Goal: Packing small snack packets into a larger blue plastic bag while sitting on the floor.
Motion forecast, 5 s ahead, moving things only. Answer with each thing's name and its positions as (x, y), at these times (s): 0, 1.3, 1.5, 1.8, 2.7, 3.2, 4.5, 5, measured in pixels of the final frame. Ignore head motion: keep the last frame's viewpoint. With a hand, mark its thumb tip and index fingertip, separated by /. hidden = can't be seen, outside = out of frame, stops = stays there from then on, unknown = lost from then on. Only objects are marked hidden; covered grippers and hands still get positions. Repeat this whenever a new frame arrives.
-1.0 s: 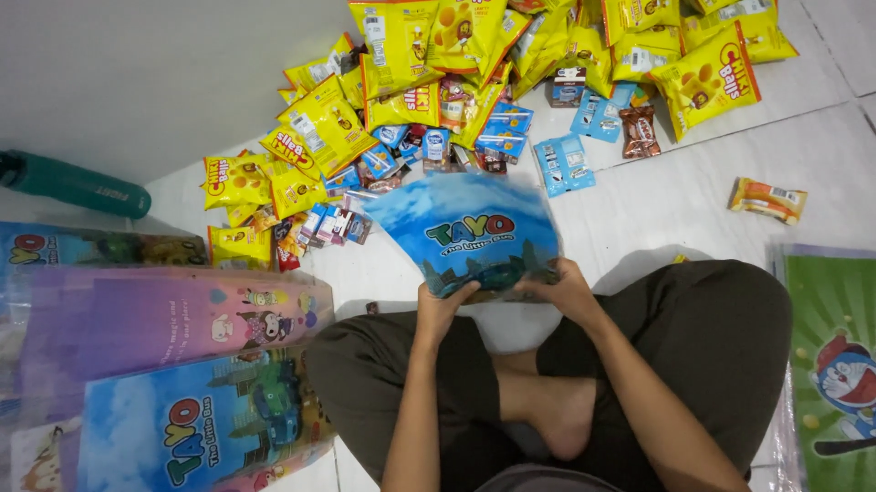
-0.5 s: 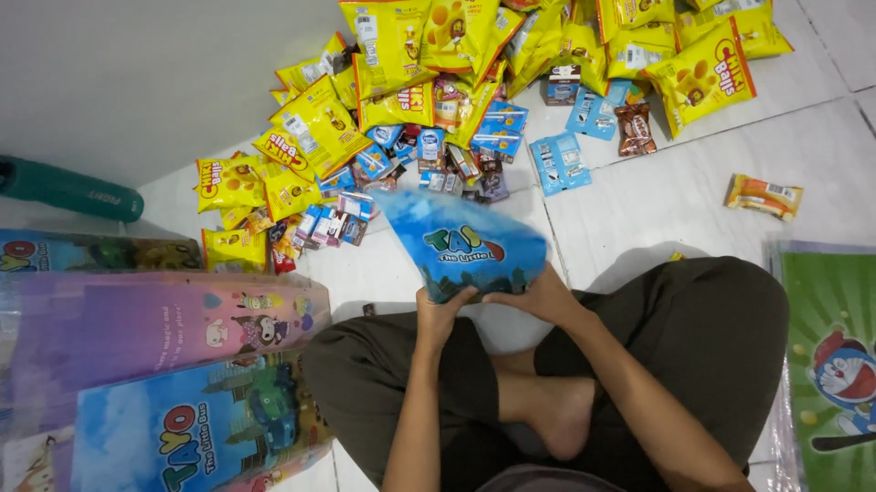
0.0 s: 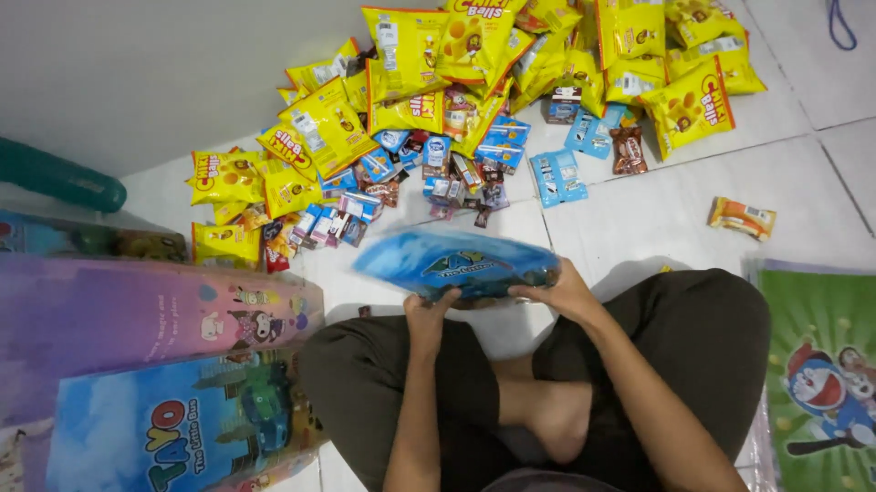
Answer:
blue Tayo plastic gift bag: (463, 265) (476, 247) (485, 261) (488, 278) (506, 291) (509, 273) (494, 275) (521, 299)
yellow Chiki Balls snack packet: (328, 128) (328, 128) (328, 128) (328, 128) (328, 128) (328, 128) (429, 171) (500, 264)
left hand: (462, 289)/(452, 276) (453, 287)/(447, 279) (431, 254)/(409, 259) (425, 249)/(412, 245) (442, 320)/(437, 331) (412, 339)/(421, 319) (335, 177)/(290, 139) (507, 254)/(511, 206)
right hand: (506, 293)/(512, 268) (525, 274)/(542, 289) (523, 243)/(532, 236) (536, 232)/(537, 217) (550, 218)/(560, 232) (549, 198)/(568, 202) (556, 247)/(555, 224) (601, 250)/(600, 245)

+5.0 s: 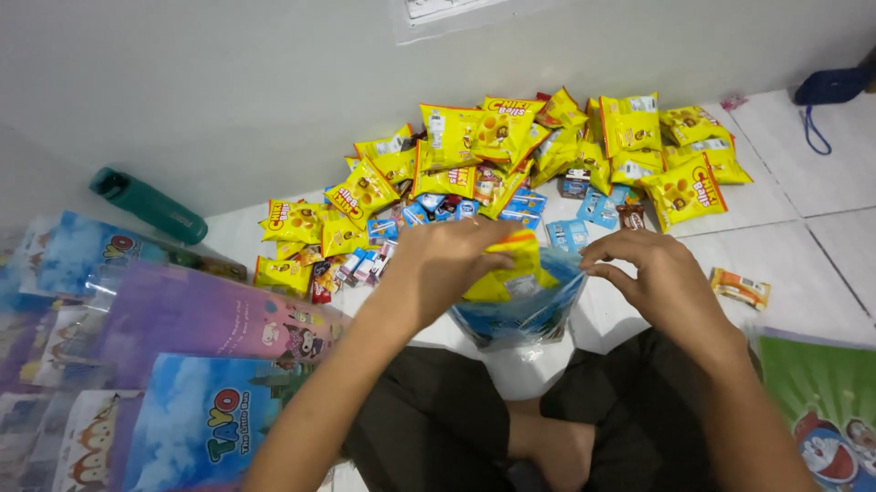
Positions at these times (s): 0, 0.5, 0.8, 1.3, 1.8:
blue Tayo plastic gift bag: (523, 306) (519, 291) (512, 294) (428, 284) (301, 238)
left hand: (511, 261)/(515, 228) (495, 322)/(494, 270) (467, 280)/(468, 279) (386, 272)/(381, 259) (262, 203)/(259, 189)
right hand: (584, 269)/(584, 266) (586, 257)/(580, 238) (591, 247)/(600, 221) (612, 302)/(626, 269) (526, 313)/(523, 288)

